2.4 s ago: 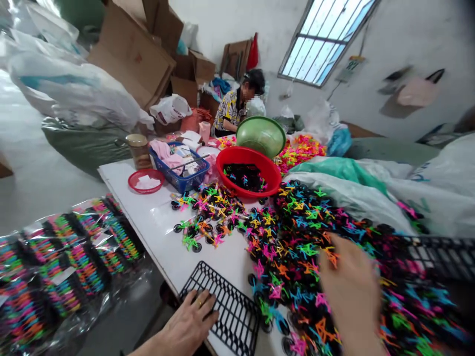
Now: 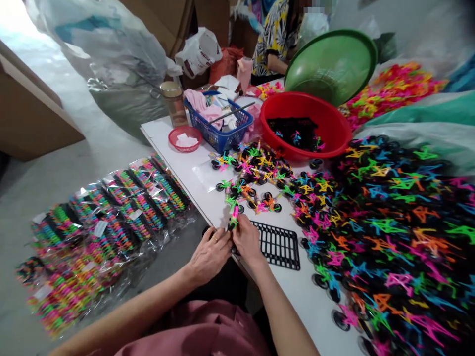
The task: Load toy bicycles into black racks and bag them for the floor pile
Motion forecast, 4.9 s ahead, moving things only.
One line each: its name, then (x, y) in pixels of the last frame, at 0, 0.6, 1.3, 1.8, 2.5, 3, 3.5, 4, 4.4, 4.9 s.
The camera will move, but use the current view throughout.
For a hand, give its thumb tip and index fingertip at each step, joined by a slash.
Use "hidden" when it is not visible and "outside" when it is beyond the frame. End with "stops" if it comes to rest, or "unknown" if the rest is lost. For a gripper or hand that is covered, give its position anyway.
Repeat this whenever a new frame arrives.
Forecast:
black plastic rack: (267, 244) (258, 237) (264, 236) (264, 236) (258, 239) (260, 241) stops
green toy bicycle: (233, 222) (235, 217) (273, 231) (264, 242) (226, 237) (232, 236) stops
green toy bicycle: hidden hidden (236, 205) (236, 205) (236, 205) (263, 201) (261, 221) (260, 209) (267, 212) (248, 215)
left hand: (231, 250)/(235, 240) (228, 246)/(234, 237) (281, 232)/(275, 225) (217, 234)/(223, 226) (223, 243)/(229, 235) (159, 300)/(176, 280) (192, 234)/(202, 224) (244, 211)/(247, 201) (279, 223)/(270, 217) (239, 214)/(247, 215)
right hand: (236, 224)/(230, 220) (264, 202)/(264, 203) (271, 255)/(269, 255) (244, 236)/(243, 237) (243, 220)/(236, 217) (262, 212)/(265, 211) (255, 230)/(255, 231) (257, 223)/(254, 219) (259, 228)/(264, 232) (242, 217)/(238, 217)

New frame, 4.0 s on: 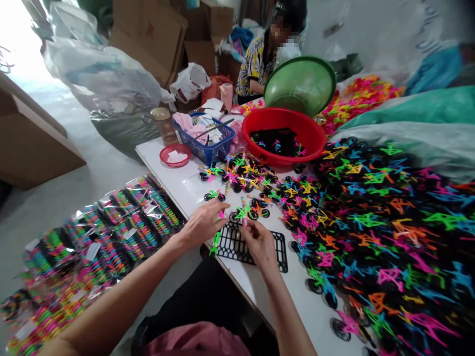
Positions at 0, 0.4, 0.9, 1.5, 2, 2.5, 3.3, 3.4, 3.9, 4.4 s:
black plastic rack: (250, 246) (250, 246) (251, 245) (251, 254) (254, 244) (253, 237) (253, 240) (254, 241) (250, 240) (251, 239)
green toy bicycle: (243, 214) (243, 213) (232, 220) (227, 221) (228, 209) stops
pink toy bicycle: hidden hidden (249, 210) (248, 211) (247, 212) (237, 238) (226, 232) (230, 231) (226, 234) (226, 234)
orange toy bicycle: hidden hidden hidden hidden (248, 210) (248, 210) (248, 210) (248, 210) (251, 210) (237, 212)
left hand: (228, 217)/(231, 207) (256, 224)/(250, 219) (224, 220)/(232, 221) (230, 237)/(230, 236) (233, 223)/(236, 223) (224, 226)/(229, 220) (231, 245)/(230, 247) (229, 244)/(228, 248) (222, 247)/(228, 245) (229, 214)/(236, 214)
right hand: (242, 228)/(241, 225) (240, 231)/(246, 235) (230, 224)/(226, 225) (242, 199)/(243, 194) (258, 224)/(255, 224) (225, 244)/(225, 241) (227, 250)/(221, 247) (232, 242)/(226, 241) (256, 212)/(256, 213) (232, 220)/(233, 221)

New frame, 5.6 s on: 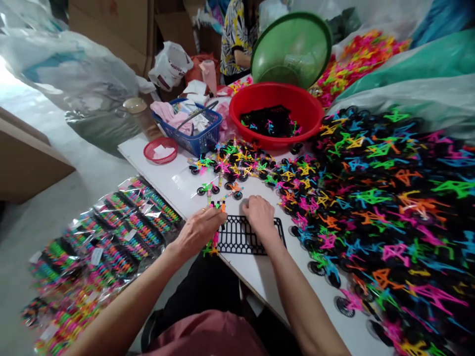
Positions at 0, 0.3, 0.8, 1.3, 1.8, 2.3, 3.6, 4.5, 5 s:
black plastic rack: (248, 235) (248, 228) (247, 231) (246, 218) (244, 224) (243, 232) (246, 232) (243, 248) (238, 226)
orange toy bicycle: (223, 208) (219, 205) (210, 200) stops
orange and blue toy bicycle: (233, 189) (227, 191) (239, 194) (242, 224) (220, 227) (219, 236) stops
pink toy bicycle: hidden hidden hidden hidden (233, 175) (226, 173) (239, 207) (209, 215) (213, 197)
green toy bicycle: (208, 189) (208, 189) (208, 189) (208, 189) (208, 189) (208, 189) (208, 189) (208, 190) (241, 193)
left hand: (221, 220)/(228, 218) (220, 214)/(228, 212) (218, 218)/(227, 215) (218, 211)/(223, 204) (222, 242)/(224, 244) (218, 250)/(220, 255) (223, 212)/(231, 212) (219, 239)/(227, 237) (220, 206)/(226, 206)
right hand: (250, 202)/(251, 203) (230, 193)/(231, 190) (244, 200)/(247, 199) (225, 230)/(222, 229) (226, 239)/(220, 237) (233, 193)/(225, 189) (234, 215)/(230, 216) (217, 200)/(215, 202) (249, 196)/(251, 198)

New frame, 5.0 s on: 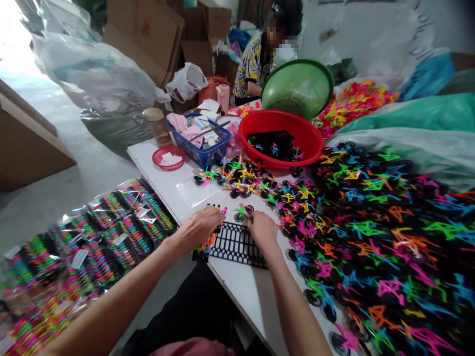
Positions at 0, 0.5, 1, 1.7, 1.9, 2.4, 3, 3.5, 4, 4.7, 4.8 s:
black plastic rack: (237, 244) (242, 235) (241, 246) (237, 248) (239, 254) (237, 259) (235, 260) (236, 247) (234, 240) (234, 241) (236, 250)
green toy bicycle: (243, 212) (240, 238) (222, 242) (218, 254) stops
yellow toy bicycle: hidden hidden hidden (243, 213) (258, 191) (235, 232) (223, 226) (220, 219) stops
blue toy bicycle: hidden hidden hidden hidden hidden (244, 202) (244, 202) (249, 205) (255, 214) (223, 240) (222, 248)
left hand: (222, 222)/(227, 223) (217, 248)/(226, 247) (222, 255)/(222, 259) (226, 225)/(228, 229) (220, 233)/(224, 235) (221, 234)/(227, 235) (224, 235)/(228, 236) (220, 230)/(226, 231) (220, 221)/(228, 218) (222, 260)/(224, 263) (218, 263)/(222, 267)
right hand: (250, 215)/(251, 217) (222, 243)/(220, 247) (228, 247)/(226, 249) (242, 220)/(247, 220) (255, 195)/(258, 199) (227, 235)/(228, 239) (227, 233)/(224, 234) (252, 218)/(245, 217) (241, 225)/(248, 225) (225, 258)/(222, 256) (226, 251)/(223, 252)

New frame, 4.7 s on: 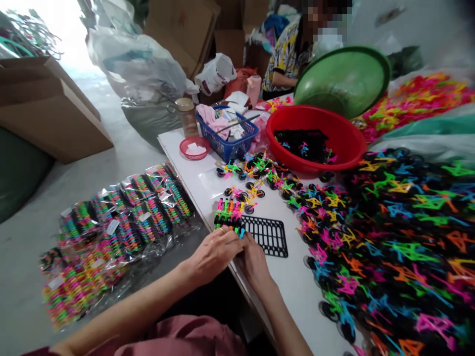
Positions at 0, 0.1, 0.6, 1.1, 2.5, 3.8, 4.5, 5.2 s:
black plastic rack: (253, 236) (254, 245) (243, 242) (244, 239) (255, 241) (249, 226) (252, 236) (252, 238)
yellow toy bicycle: (246, 206) (246, 206) (253, 204) (268, 202) (254, 208) (253, 200) stops
yellow toy bicycle: (255, 191) (255, 191) (255, 191) (255, 191) (258, 185) (241, 221) (240, 240) (240, 240)
left hand: (239, 252)/(241, 255) (235, 254)/(238, 258) (234, 259)/(234, 257) (236, 254)/(237, 254) (250, 227)/(246, 231) (243, 237)/(244, 238) (241, 213)/(241, 216) (244, 220)/(248, 224)
right hand: (241, 251)/(237, 248) (243, 244)/(239, 245) (265, 219)/(256, 214) (264, 216)/(269, 218) (261, 198)/(254, 195) (238, 236)/(236, 236) (242, 219)/(239, 221) (267, 201)/(263, 200)

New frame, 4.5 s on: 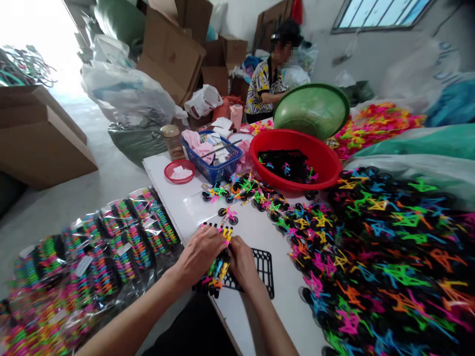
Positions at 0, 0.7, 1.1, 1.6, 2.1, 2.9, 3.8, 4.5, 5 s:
black plastic rack: (237, 269) (236, 273) (237, 282) (236, 275) (237, 274) (236, 256) (230, 265) (235, 267) (238, 269)
green toy bicycle: hidden (260, 199) (258, 200) (245, 254) (233, 239) (233, 229) stops
pink toy bicycle: (228, 215) (228, 215) (228, 215) (228, 215) (228, 215) (258, 229) (229, 260) (218, 270) (218, 270)
green toy bicycle: hidden hidden hidden hidden hidden hidden (265, 203) (242, 195) (250, 224)
left hand: (225, 242)/(226, 245) (228, 252)/(232, 255) (227, 256)/(233, 258) (229, 251)/(237, 254) (238, 257)/(238, 255) (235, 234)/(232, 237) (225, 275)/(229, 281) (220, 239)/(216, 244) (221, 247)/(221, 248)
right hand: (228, 247)/(225, 249) (254, 224)/(249, 223) (255, 208)/(254, 206) (240, 257)/(239, 258) (233, 256)/(227, 254) (251, 246)/(252, 241) (240, 234)/(235, 235) (240, 200)/(242, 196) (252, 238)/(249, 237)

